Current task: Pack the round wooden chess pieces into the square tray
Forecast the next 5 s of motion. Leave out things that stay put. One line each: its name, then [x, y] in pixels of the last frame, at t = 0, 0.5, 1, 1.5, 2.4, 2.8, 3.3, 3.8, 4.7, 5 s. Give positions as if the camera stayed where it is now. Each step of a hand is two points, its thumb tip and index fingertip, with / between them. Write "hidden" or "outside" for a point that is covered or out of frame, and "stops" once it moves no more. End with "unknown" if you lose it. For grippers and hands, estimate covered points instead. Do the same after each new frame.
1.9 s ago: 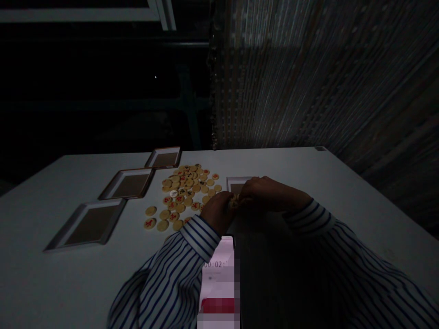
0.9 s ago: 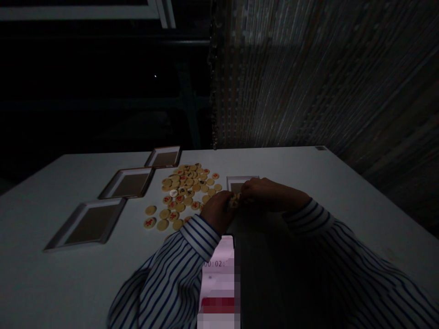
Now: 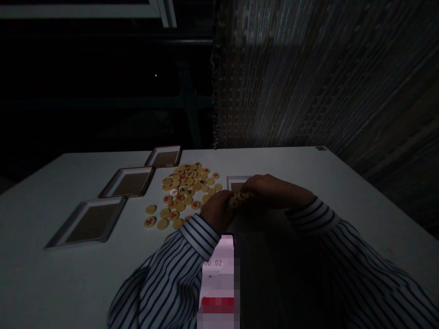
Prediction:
left hand: [234, 206]/[235, 195] [233, 206]/[233, 192] [231, 202]/[228, 189] [215, 196]/[214, 184] [179, 181]/[175, 173] [175, 187]/[173, 177] [175, 191]/[173, 181] [176, 194]/[174, 183] [179, 198]/[177, 188] [179, 198]/[178, 188]
right hand: [251, 203]/[244, 197] [260, 190]/[252, 189] [258, 184]/[252, 184] [255, 180]/[248, 180] [246, 177]/[240, 174] [234, 172]/[229, 169] [220, 172]/[217, 170] [209, 173]/[208, 172] [194, 191]/[193, 191] [191, 193]/[190, 193]

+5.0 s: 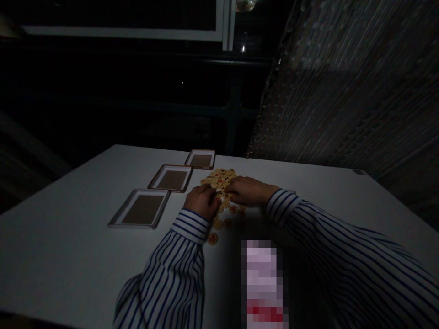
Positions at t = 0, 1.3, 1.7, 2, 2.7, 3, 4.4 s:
round wooden chess piece with dark marking: hidden [230, 191] [236, 194] [237, 194] [244, 197] [245, 197] [272, 193]
left hand: [219, 200]/[216, 191] [220, 197]/[219, 188] [232, 199]/[230, 188] [239, 200]/[236, 191] [245, 202]/[241, 195] [247, 201]/[242, 193] [272, 194]/[269, 186]
right hand: [232, 198]/[228, 197] [235, 194]/[234, 192] [239, 198]/[235, 193] [241, 201]/[236, 193] [255, 205]/[248, 192] [265, 202]/[259, 191] [289, 195]/[278, 189]

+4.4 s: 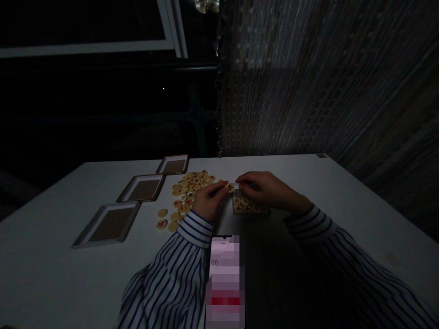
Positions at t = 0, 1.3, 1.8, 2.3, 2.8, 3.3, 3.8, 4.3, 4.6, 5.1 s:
round wooden chess piece with dark marking: [230, 188] [244, 188] [256, 186] [261, 192] [261, 196] [261, 199] stops
left hand: [230, 189]/[229, 182] [235, 200]/[235, 194] [236, 212]/[237, 200] [236, 214]/[237, 201] [236, 214]/[237, 202] stops
right hand: [243, 188]/[235, 183] [248, 193]/[243, 186] [259, 191]/[256, 187] [264, 195]/[261, 192] [265, 199]/[262, 197] [266, 200]/[262, 199] [267, 199]/[261, 198] [266, 200]/[260, 199] stops

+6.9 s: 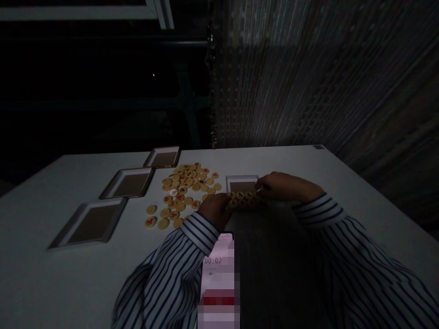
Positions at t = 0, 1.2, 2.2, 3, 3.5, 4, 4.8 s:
left hand: [232, 209]/[233, 200] [230, 206]/[230, 197] [186, 183]/[183, 174] [160, 191]/[163, 184] [152, 196]/[155, 190] stops
right hand: [263, 192]/[258, 192] [266, 186]/[260, 187] [254, 183]/[251, 181] [230, 182]/[227, 180] [180, 189]/[185, 187] [169, 193]/[175, 189] [171, 194]/[175, 190]

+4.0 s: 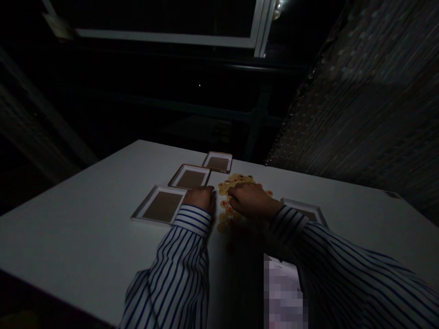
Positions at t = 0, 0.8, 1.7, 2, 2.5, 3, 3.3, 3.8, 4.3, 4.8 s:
round wooden chess piece with dark marking: hidden hidden hidden hidden hidden hidden hidden [243, 194] [243, 197] [249, 201]
left hand: [213, 195]/[212, 190] [214, 195]/[213, 190] [213, 194]/[212, 190] [215, 196]/[214, 191] [219, 197]/[219, 193] [222, 200]/[222, 195] [223, 200]/[223, 194] [236, 199]/[236, 190] [242, 198]/[241, 194] [241, 200]/[240, 195]
right hand: [232, 200]/[234, 197] [232, 201]/[232, 198] [227, 202]/[229, 200] [243, 188]/[243, 184] [244, 194]/[247, 192] [243, 194]/[247, 194] [245, 193]/[245, 192] [246, 191]/[243, 196] [247, 195]/[241, 194] [251, 206]/[246, 197]

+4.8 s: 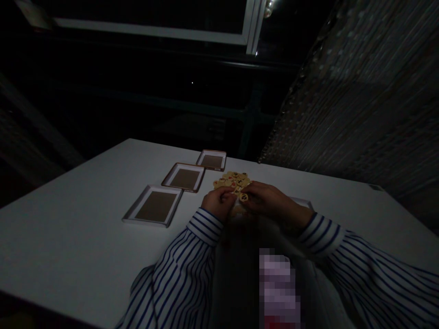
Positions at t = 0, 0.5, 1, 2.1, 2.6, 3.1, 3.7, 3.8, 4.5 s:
round wooden chess piece with dark marking: [244, 197] [249, 201] [247, 206] stops
round wooden chess piece: hidden hidden hidden hidden hidden hidden [244, 183] [244, 183] [235, 189]
left hand: [236, 197]/[235, 192] [228, 193]/[227, 189] [226, 192]/[226, 188] [226, 194]/[227, 189] [226, 194]/[227, 189] [226, 193]/[227, 189] [226, 194]/[228, 190] [226, 194]/[228, 190] [231, 191]/[229, 187]
right hand: [246, 202]/[241, 194] [252, 205]/[247, 200] [251, 209]/[246, 205] [246, 181]/[246, 178] [262, 181]/[263, 180] [260, 183]/[260, 183] [242, 186]/[244, 182] [243, 185]/[244, 182] [237, 185]/[234, 190]

